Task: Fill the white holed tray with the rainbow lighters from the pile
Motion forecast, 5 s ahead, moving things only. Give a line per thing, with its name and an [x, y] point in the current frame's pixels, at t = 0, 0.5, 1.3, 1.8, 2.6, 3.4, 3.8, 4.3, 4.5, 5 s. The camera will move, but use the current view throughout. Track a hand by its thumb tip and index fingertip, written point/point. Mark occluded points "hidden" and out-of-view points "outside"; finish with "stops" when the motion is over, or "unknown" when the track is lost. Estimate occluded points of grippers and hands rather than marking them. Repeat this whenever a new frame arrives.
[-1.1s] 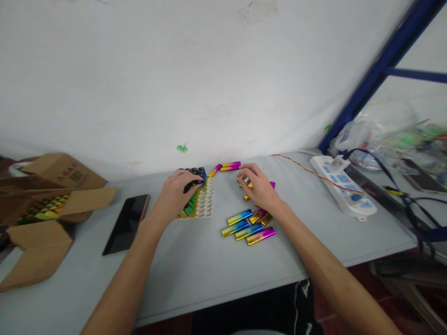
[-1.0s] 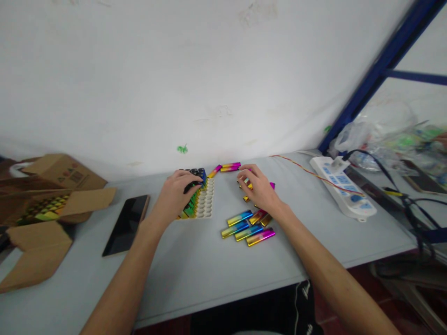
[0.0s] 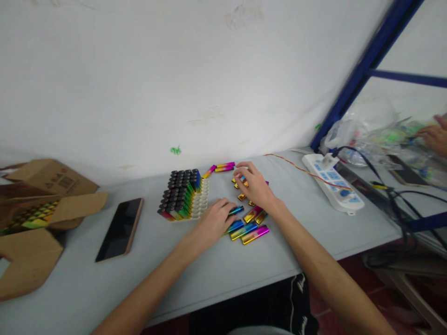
blue and gold lighter: [233, 213] [215, 201] [206, 202] [189, 184] [195, 185] stops
blue and gold lighter: [233, 227] [233, 227] [233, 227] [233, 227] [233, 227] [233, 227] [233, 226] [229, 208] [219, 201] [206, 209]
left hand: [236, 215]/[239, 211] [216, 191]/[220, 202] [207, 188]/[211, 205] [193, 184]/[195, 178] [196, 190]/[199, 187] [195, 185]/[200, 185] [232, 219]/[231, 217] [233, 210]/[234, 208] [226, 200]/[224, 200] [210, 197]/[210, 214]

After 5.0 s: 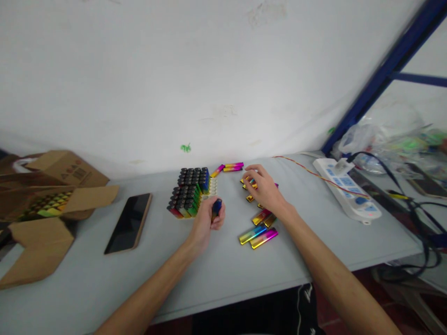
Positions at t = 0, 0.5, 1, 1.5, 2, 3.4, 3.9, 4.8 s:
blue and gold lighter: [217, 208] [218, 205] [203, 185] [204, 188] [204, 187] [204, 187] [204, 187] hidden
blue and gold lighter: [252, 234] [252, 234] [252, 234] [252, 234] [252, 234] [221, 210] [216, 209] [202, 194]
left hand: [221, 196]/[220, 214] [219, 190]/[224, 203] [205, 178]/[207, 176] [205, 191]/[207, 188] [206, 190]/[211, 182] [224, 194]/[225, 216] [221, 195]/[220, 213] [201, 195]/[201, 191]

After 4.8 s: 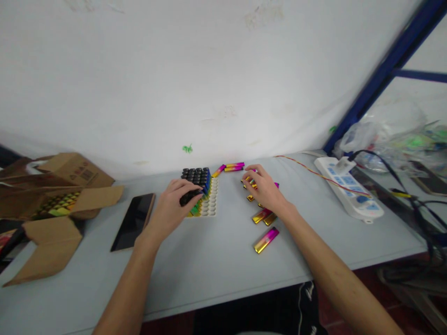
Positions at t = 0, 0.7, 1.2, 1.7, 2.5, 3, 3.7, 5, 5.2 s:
blue and gold lighter: hidden hidden [252, 180] [252, 179] [237, 192] [224, 197] [218, 204] [196, 187] [198, 190]
left hand: [202, 194]/[202, 190] [203, 196]/[205, 193] [212, 195]/[215, 190] [248, 190]/[254, 183] [231, 197]/[237, 193] [237, 199]/[226, 197] [219, 189]/[224, 209] [193, 179]/[195, 178] [198, 183]/[199, 179]
right hand: [245, 180]/[243, 181] [246, 180]/[243, 181] [264, 164]/[263, 167] [269, 163]/[270, 166] [261, 171]/[261, 166] [257, 172]/[256, 171] [245, 182]/[246, 180] [242, 184]/[242, 185] [242, 184]/[241, 186]

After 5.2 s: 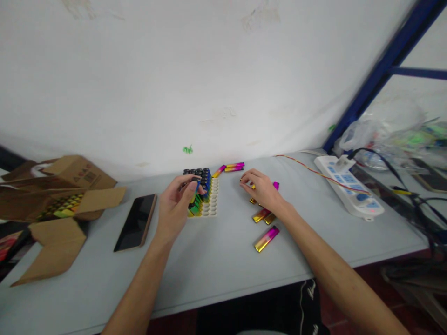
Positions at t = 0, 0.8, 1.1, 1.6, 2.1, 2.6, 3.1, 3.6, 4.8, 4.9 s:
blue and gold lighter: [265, 196] [265, 196] [265, 196] [265, 196] [267, 192] [252, 189] [224, 200] [220, 207] stops
left hand: [198, 183]/[199, 179] [203, 201]/[203, 197] [204, 198]/[205, 194] [220, 197]/[223, 192] [269, 196]/[267, 199] [256, 195]/[253, 197] [232, 201]/[227, 198] [220, 190]/[223, 212] [220, 198]/[220, 214] [220, 198]/[220, 214]
right hand: [242, 184]/[241, 185] [245, 181]/[244, 184] [253, 173]/[252, 176] [270, 163]/[271, 165] [267, 168]/[271, 166] [265, 166]/[265, 166] [245, 180]/[244, 182] [240, 189]/[243, 183] [241, 186]/[239, 182] [241, 186]/[239, 182]

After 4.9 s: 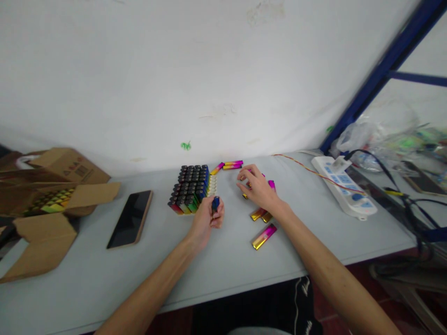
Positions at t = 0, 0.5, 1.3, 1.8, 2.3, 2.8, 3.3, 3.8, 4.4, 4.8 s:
blue and gold lighter: [215, 206] [208, 197] [201, 198] hidden hidden hidden hidden hidden hidden hidden
blue and gold lighter: [268, 216] [268, 216] [268, 216] [268, 216] [268, 216] [275, 211] [226, 192] [218, 203] [219, 203] [205, 191]
left hand: [219, 196]/[218, 212] [209, 183]/[214, 190] [204, 201]/[204, 197] [202, 202]/[206, 198] [265, 215]/[264, 215] [280, 214]/[274, 210] [235, 193]/[230, 191] [219, 187]/[222, 208] [220, 190]/[221, 208] [205, 178]/[209, 181]
right hand: [240, 185]/[238, 181] [240, 183]/[239, 184] [244, 182]/[243, 177] [262, 166]/[262, 157] [271, 161]/[270, 163] [272, 162]/[276, 158] [266, 163]/[265, 164] [243, 178]/[246, 178] [244, 180]/[245, 175] [244, 178]/[243, 180]

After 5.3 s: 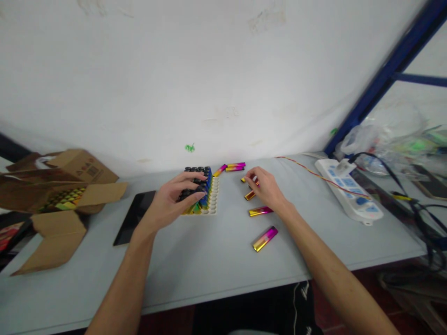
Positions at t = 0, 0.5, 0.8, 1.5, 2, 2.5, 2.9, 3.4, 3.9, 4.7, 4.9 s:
blue and gold lighter: [203, 199] [202, 200] [202, 201] [202, 203] [202, 203] [202, 203] [202, 203] [202, 203] [202, 206] [201, 210] [201, 210]
left hand: [205, 194]/[205, 193] [206, 199]/[206, 197] [204, 203]/[205, 200] [205, 204]/[206, 205] [208, 205]/[210, 202] [180, 174]/[182, 168] [183, 173]/[189, 172] [188, 177]/[189, 171] [188, 178]/[190, 172] [190, 178]/[194, 172] [190, 178]/[194, 173]
right hand: [246, 178]/[246, 180] [243, 182]/[249, 181] [245, 178]/[251, 180] [248, 176]/[249, 173] [252, 173]/[250, 171] [245, 179]/[244, 182] [223, 197]/[221, 191] [217, 194]/[216, 195] [222, 195]/[217, 197] stops

